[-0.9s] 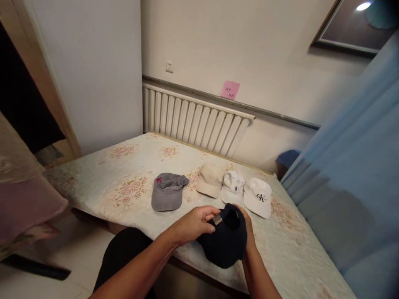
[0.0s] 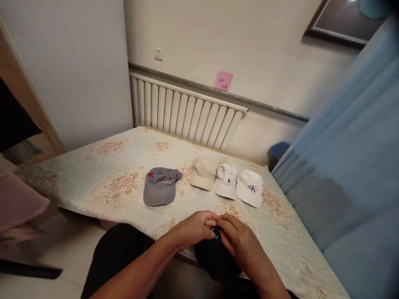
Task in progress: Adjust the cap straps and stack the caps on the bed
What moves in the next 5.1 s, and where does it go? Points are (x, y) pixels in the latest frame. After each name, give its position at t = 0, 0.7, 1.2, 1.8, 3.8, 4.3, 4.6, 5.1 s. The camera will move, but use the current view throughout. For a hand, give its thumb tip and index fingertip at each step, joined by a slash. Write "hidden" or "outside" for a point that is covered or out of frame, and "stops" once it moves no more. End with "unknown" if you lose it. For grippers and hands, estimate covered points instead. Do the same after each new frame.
navy baseball cap: (217, 259) (209, 263) (208, 265) (204, 270) (162, 183) stops
beige baseball cap: (204, 172) (204, 172) (204, 172) (204, 172) (202, 172) (203, 193) (212, 205) (224, 225)
left hand: (214, 240)/(225, 225) (214, 232)/(215, 224) (213, 231)/(213, 223) (213, 240)/(211, 235) (155, 186)/(149, 180) (177, 181)/(184, 186) (193, 195)/(196, 195) (212, 218)/(219, 208)
right hand: (223, 232)/(212, 226) (221, 229)/(217, 222) (218, 235)/(211, 228) (213, 240)/(214, 234) (203, 177)/(202, 178) (208, 217)/(207, 209) unknown

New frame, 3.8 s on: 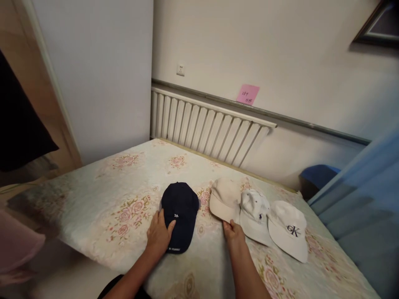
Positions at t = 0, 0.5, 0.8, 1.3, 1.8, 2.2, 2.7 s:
beige baseball cap: (225, 199) (241, 251) outside outside outside outside outside
left hand: (171, 219)/(164, 209) (206, 231)/(213, 234) (244, 282)/(243, 270) outside outside outside outside
right hand: (229, 210)/(227, 209) outside/(248, 278) unknown

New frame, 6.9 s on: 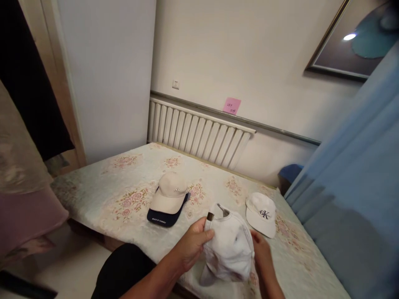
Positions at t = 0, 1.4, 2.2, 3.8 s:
white cap with polo logo: (228, 244) (238, 278) (242, 289) (197, 215)
left hand: (218, 234)/(221, 220) (238, 240)/(242, 244) (234, 246)/(241, 244) (184, 178)/(189, 182)
right hand: (250, 227)/(250, 228) (245, 236)/(237, 229) (242, 235)/(230, 231) (209, 224)/(206, 218)

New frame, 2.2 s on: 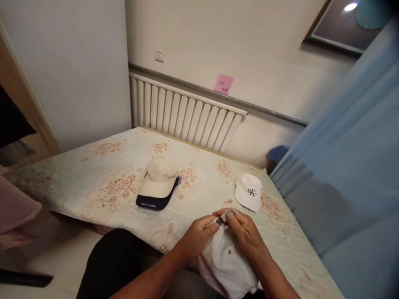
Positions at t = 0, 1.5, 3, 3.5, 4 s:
white cap with polo logo: (227, 259) (186, 198) (160, 174) stops
white CK cap: (249, 191) (249, 191) hidden (234, 208) (221, 222)
left hand: (220, 224)/(227, 222) (170, 162)/(175, 167) (179, 222)/(182, 217) (190, 210)/(193, 216) (207, 212)/(211, 206)
right hand: (228, 213)/(217, 211) (197, 206)/(195, 200) unknown

